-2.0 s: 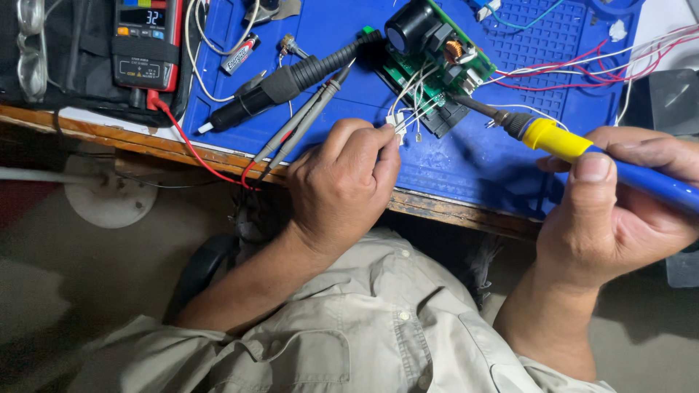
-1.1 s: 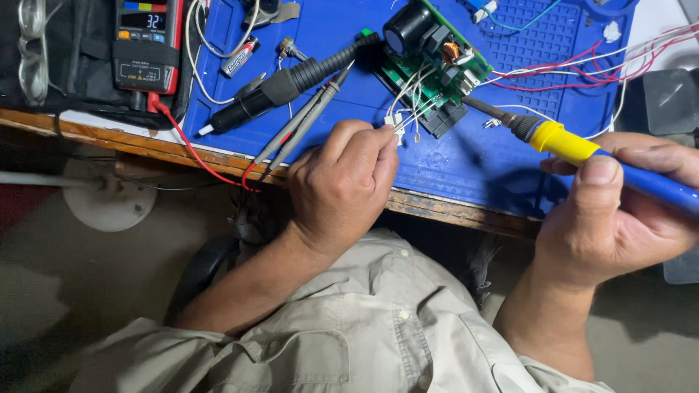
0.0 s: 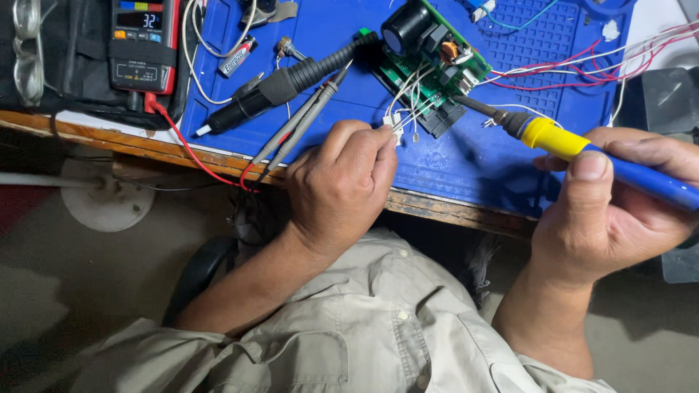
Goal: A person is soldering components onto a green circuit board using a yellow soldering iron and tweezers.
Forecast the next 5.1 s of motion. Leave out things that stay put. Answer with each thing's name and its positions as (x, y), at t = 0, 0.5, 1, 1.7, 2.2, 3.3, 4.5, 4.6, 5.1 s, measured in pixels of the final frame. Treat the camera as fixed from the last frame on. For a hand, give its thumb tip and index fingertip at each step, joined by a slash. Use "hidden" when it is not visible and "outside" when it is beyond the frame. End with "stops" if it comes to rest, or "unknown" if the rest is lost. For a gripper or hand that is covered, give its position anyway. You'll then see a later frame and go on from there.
yellow and blue soldering iron: (559, 140) (566, 141) (557, 140) (562, 139) (566, 144) (568, 144) (556, 162) stops
thin silver tweezers: (413, 116) (413, 116) (413, 116) (412, 116) (413, 116) (412, 116) (406, 103) stops
left hand: (382, 132)/(388, 139) (384, 132)/(388, 140) (385, 131)/(387, 140) (383, 131)/(387, 141) (384, 131)/(388, 141) (385, 131)/(387, 137) (376, 120)/(382, 112) stops
right hand: (596, 153)/(631, 153) (601, 154)/(630, 153) (593, 152)/(624, 154) (599, 153)/(632, 153) (603, 155)/(628, 152) (604, 157)/(633, 154) (584, 179)/(631, 185) (582, 177)/(627, 184) (580, 173)/(629, 181)

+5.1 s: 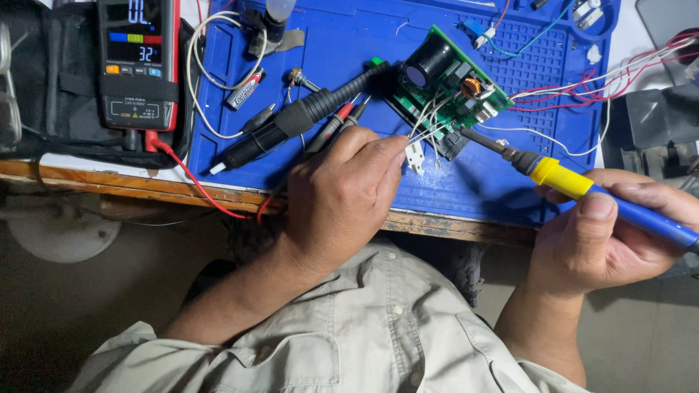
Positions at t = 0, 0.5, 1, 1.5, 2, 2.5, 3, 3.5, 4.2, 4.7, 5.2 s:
yellow and blue soldering iron: (570, 183) (571, 179) (573, 176) (577, 182) (571, 187) (560, 188) (560, 185) (580, 180) (579, 172) (584, 175) (576, 223)
right hand: (601, 198)/(639, 201) (605, 192)/(636, 195) (606, 185)/(631, 188) (614, 193)/(637, 193) (611, 202)/(636, 207) (592, 203)/(627, 208) (591, 198)/(626, 207) (617, 197)/(645, 198) (613, 187)/(645, 186) (620, 191)/(644, 187) (586, 249)/(625, 217)

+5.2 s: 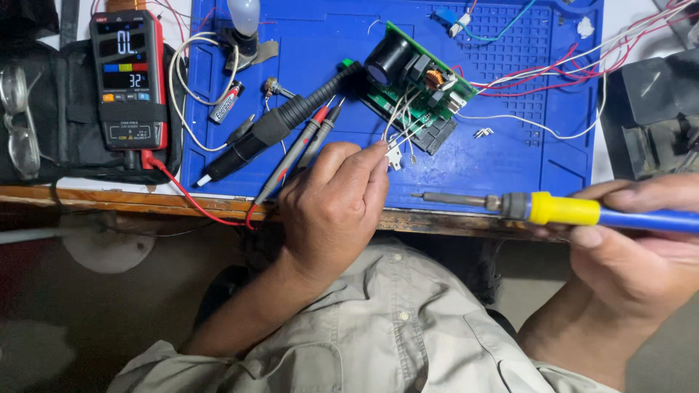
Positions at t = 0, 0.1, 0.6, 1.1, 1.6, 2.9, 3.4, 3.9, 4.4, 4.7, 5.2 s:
yellow and blue soldering iron: (570, 211) (563, 213) (561, 175) (548, 172) (550, 166) stops
right hand: (582, 238)/(625, 201) (564, 233)/(610, 208) (582, 186)/(591, 177) (558, 183)/(572, 166) (568, 178)/(577, 161) stops

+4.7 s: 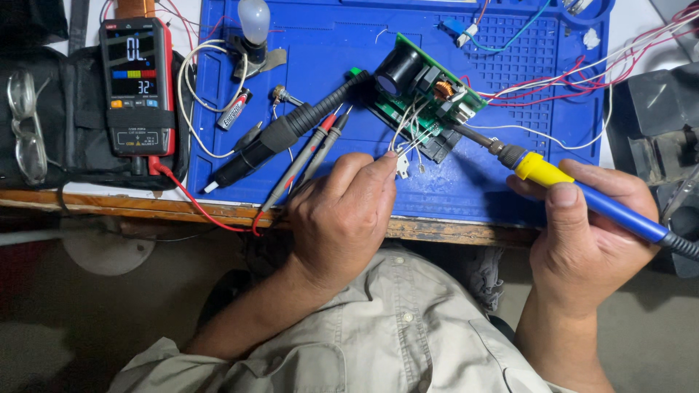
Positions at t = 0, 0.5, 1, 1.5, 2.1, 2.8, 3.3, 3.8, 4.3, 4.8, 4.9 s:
yellow and blue soldering iron: (547, 175) (550, 175) (550, 176) (546, 175) (544, 177) (555, 178) (551, 179) (550, 179) (547, 181) (545, 193) (544, 193)
right hand: (565, 187)/(577, 173) (568, 190)/(578, 172) (568, 191)/(578, 174) (563, 189)/(575, 172) (561, 183)/(573, 175) (577, 194)/(583, 177) (571, 193)/(581, 177) (569, 190)/(579, 177) (566, 190)/(574, 179) (562, 209)/(576, 191) (560, 209)/(575, 190)

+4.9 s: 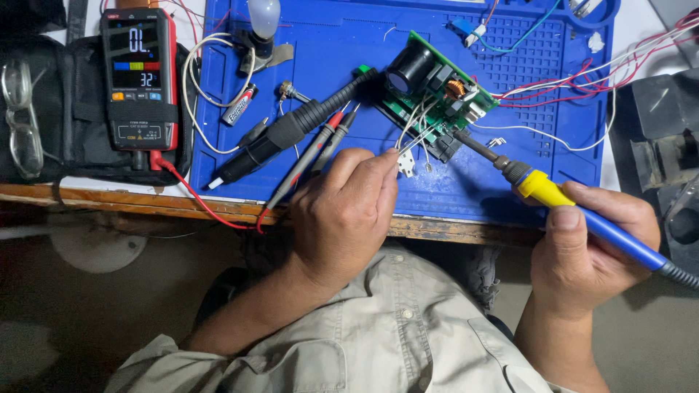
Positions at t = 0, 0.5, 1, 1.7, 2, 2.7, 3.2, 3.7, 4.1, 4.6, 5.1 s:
yellow and blue soldering iron: (549, 193) (546, 192) (544, 193) (545, 194) (537, 200) (527, 203) (529, 200) (549, 197) (550, 196) (552, 193) (542, 192)
right hand: (566, 210)/(579, 191) (561, 208)/(576, 192) (559, 207)/(573, 192) (559, 208)/(574, 193) (548, 220)/(570, 202) (534, 219)/(555, 203) (541, 218)/(562, 200) (565, 212)/(576, 198) (562, 209)/(569, 192) (563, 204)/(573, 190) (554, 204)/(564, 187)

